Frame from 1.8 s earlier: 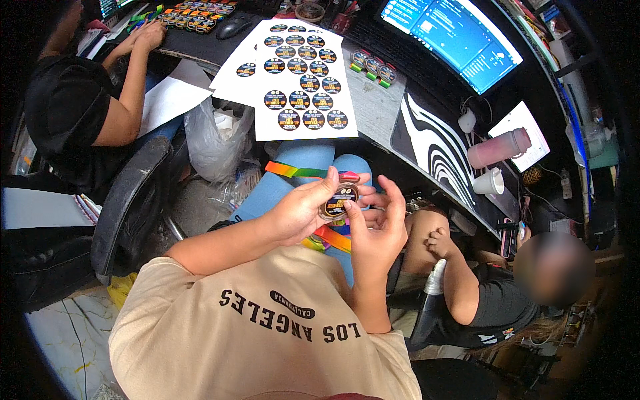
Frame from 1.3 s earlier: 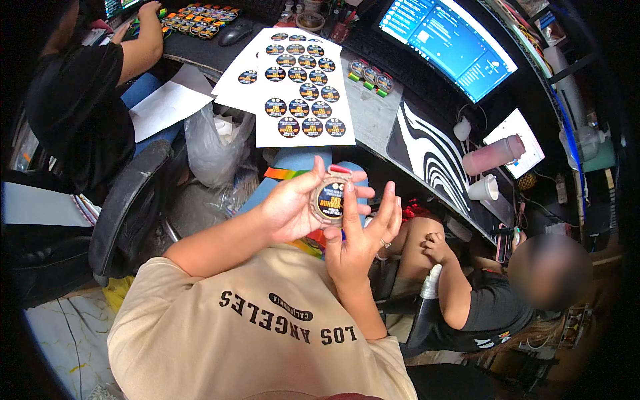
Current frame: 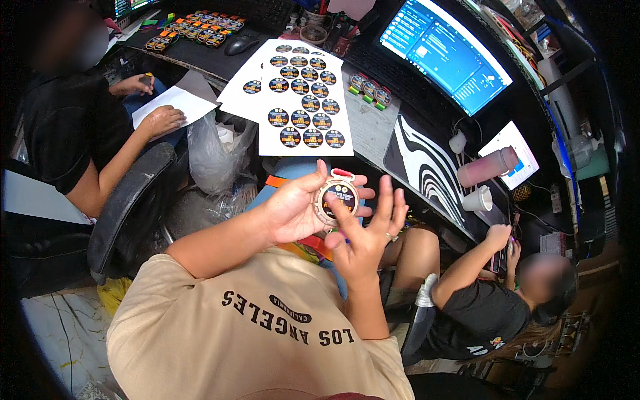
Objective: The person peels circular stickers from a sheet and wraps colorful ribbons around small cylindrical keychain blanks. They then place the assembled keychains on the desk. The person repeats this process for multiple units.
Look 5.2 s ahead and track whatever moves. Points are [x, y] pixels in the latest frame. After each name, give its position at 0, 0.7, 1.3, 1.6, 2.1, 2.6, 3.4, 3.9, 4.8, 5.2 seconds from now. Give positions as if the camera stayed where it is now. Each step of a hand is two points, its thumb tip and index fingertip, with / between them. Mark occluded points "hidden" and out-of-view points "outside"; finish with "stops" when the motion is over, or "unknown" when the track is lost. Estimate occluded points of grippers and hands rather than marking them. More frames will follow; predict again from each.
bronze medal with sticker and rainbow ribbon: [337, 200] [337, 202] [337, 204] [335, 201] [333, 191] [327, 190] [357, 215] [361, 220] [336, 239] [329, 228]
left hand: [322, 159]/[364, 182] [319, 162]/[363, 182] [320, 159]/[365, 180] [318, 156]/[363, 176] [314, 147]/[358, 165] [317, 151]/[354, 174] [337, 234]/[336, 247] [363, 218]/[360, 241] [382, 207]/[348, 261] [371, 219]/[350, 250]
right hand: [325, 227]/[335, 194] [317, 227]/[326, 195] [335, 219]/[346, 188] [338, 220]/[354, 190] [332, 220]/[349, 190] [364, 210]/[363, 189] [389, 172]/[378, 155] [482, 159]/[465, 132] [385, 245]/[380, 238] [384, 237]/[382, 227]

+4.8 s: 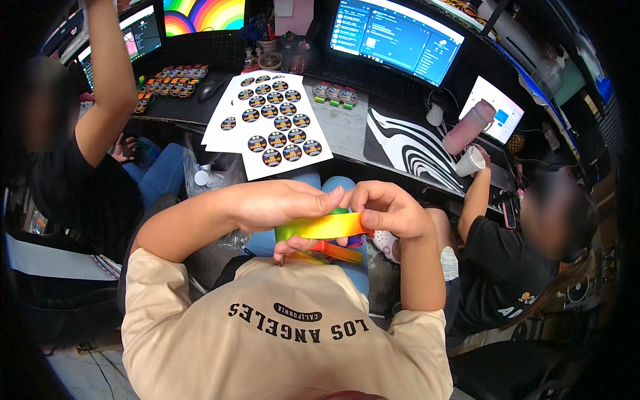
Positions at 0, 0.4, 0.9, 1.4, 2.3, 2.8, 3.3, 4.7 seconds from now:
bronze medal with sticker and rainbow ribbon: [315, 228] [308, 220] [296, 192] [289, 194] [338, 247] [328, 212] [336, 209] [348, 254]
left hand: [342, 187]/[333, 246] [337, 200]/[331, 235] [279, 174]/[278, 210] [296, 188]/[299, 203] [346, 187]/[369, 133] [352, 170]/[368, 141] [336, 139]/[344, 105] [313, 216]/[345, 198]
right hand: [362, 222]/[359, 218] [362, 217]/[360, 209] [387, 204]/[378, 194] [389, 208]/[388, 198] [348, 203]/[343, 197] [319, 223]/[321, 209] [329, 210]/[335, 203] [355, 243]/[376, 232]

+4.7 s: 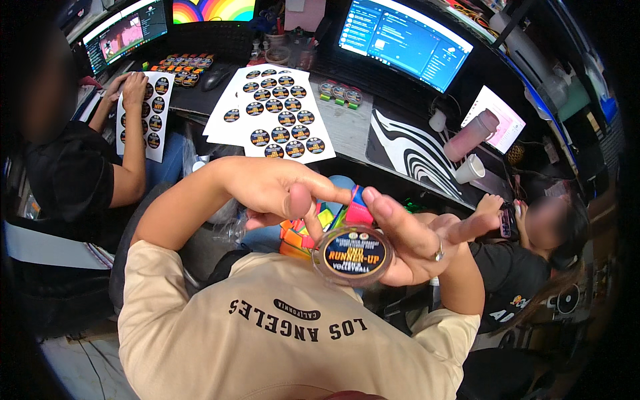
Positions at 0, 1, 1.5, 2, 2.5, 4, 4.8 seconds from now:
bronze medal with sticker and rainbow ribbon: [353, 255] [349, 192] [353, 170] [362, 147] [372, 114] [367, 108] [364, 100]
left hand: [322, 215]/[350, 198] [336, 200]/[355, 164] [342, 176]/[353, 156] [356, 150]/[362, 143] [372, 145]/[371, 128] [383, 137]/[376, 125] [346, 175]/[377, 190]
right hand: [360, 244]/[383, 234] [367, 190]/[381, 172] [364, 173]/[376, 161] [371, 146]/[380, 139] [378, 114]/[383, 111] [376, 104]/[379, 105] [322, 239]/[319, 234]

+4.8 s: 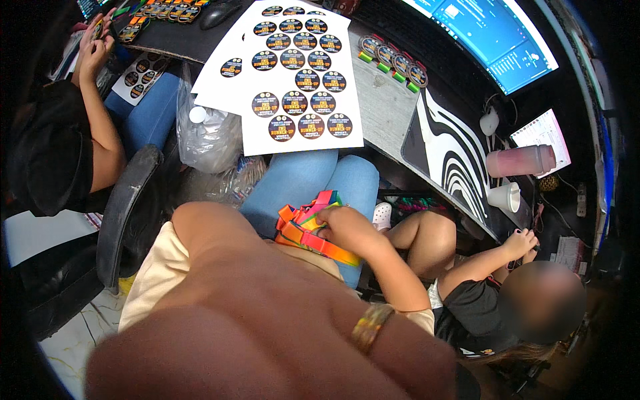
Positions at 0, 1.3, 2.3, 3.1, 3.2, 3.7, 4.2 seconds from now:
blank bronze medal with rainbow ribbon: [320, 220] [356, 197] [227, 121] [249, 133] [251, 133] [261, 140] [262, 141]
white sheet of round stickers: [299, 80] [299, 80] [303, 104] [303, 100] [304, 100] [308, 108] [310, 104]
round black runner-up sticker: [264, 61] [264, 61] [273, 97] [282, 115] [286, 116] [294, 122] [296, 120]
left hand: outside/[399, 379] [324, 174]/[332, 199] [255, 115]/[238, 94] [284, 134]/[271, 100] [286, 135]/[274, 103] [293, 142]/[282, 106] [291, 137]/[284, 108]
right hand: [324, 232]/[322, 224] [373, 187]/[375, 183] [341, 117]/[351, 99] [300, 113]/[307, 103] [299, 114]/[308, 104] [307, 119]/[314, 111] [308, 119]/[313, 113]

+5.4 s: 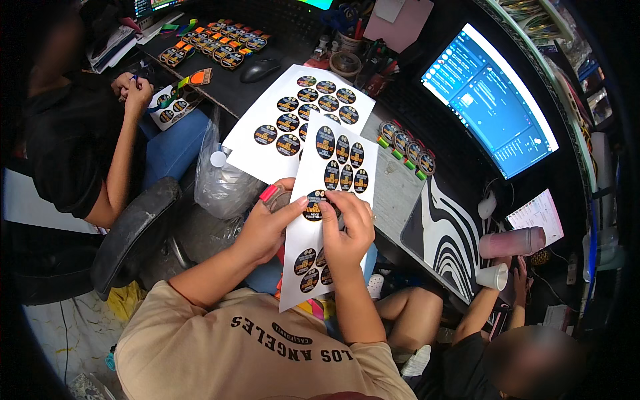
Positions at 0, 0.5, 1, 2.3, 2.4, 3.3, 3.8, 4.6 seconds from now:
blank bronze medal with rainbow ribbon: [278, 200] [284, 210] [285, 209] [284, 217] [284, 217] [291, 224] stops
round black runner-up sticker: [316, 205] [320, 212] [320, 214] [315, 221] stops
left hand: [305, 200]/[305, 186] [309, 211]/[314, 187] [310, 211]/[315, 187] [308, 215]/[312, 192] [308, 214]/[313, 190] [311, 222]/[316, 183] stops
right hand: [324, 205]/[331, 195] [330, 206]/[337, 196] [331, 208]/[337, 203] [327, 213]/[334, 210] [327, 213]/[334, 210] [327, 214]/[334, 209] [329, 216]/[335, 215] [325, 220]/[332, 211]

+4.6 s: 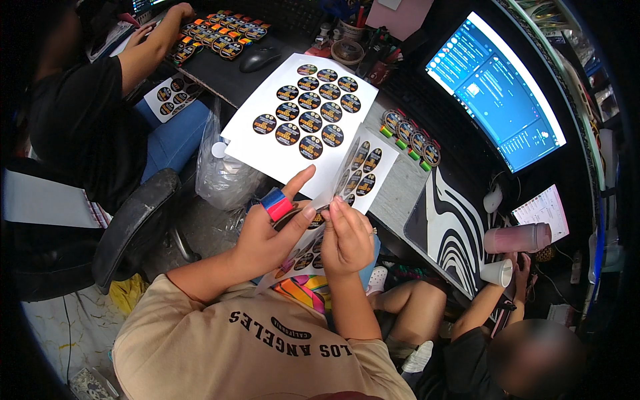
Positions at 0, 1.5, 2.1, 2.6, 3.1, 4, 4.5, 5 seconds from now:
blank bronze medal with rainbow ribbon: [285, 215] [283, 215] [283, 215] [284, 215] [285, 215] [287, 215] [277, 198] [278, 200]
white sheet of round stickers: [334, 198] [332, 200] [332, 200] [332, 200] [332, 200] [329, 204] [323, 204] [324, 203]
right hand: [325, 212]/[332, 202] [322, 211]/[333, 202] [322, 212]/[331, 206] [323, 211]/[332, 206] [323, 212]/[332, 208] [330, 210]/[335, 207] [326, 216]/[331, 215] [323, 219]/[331, 208]

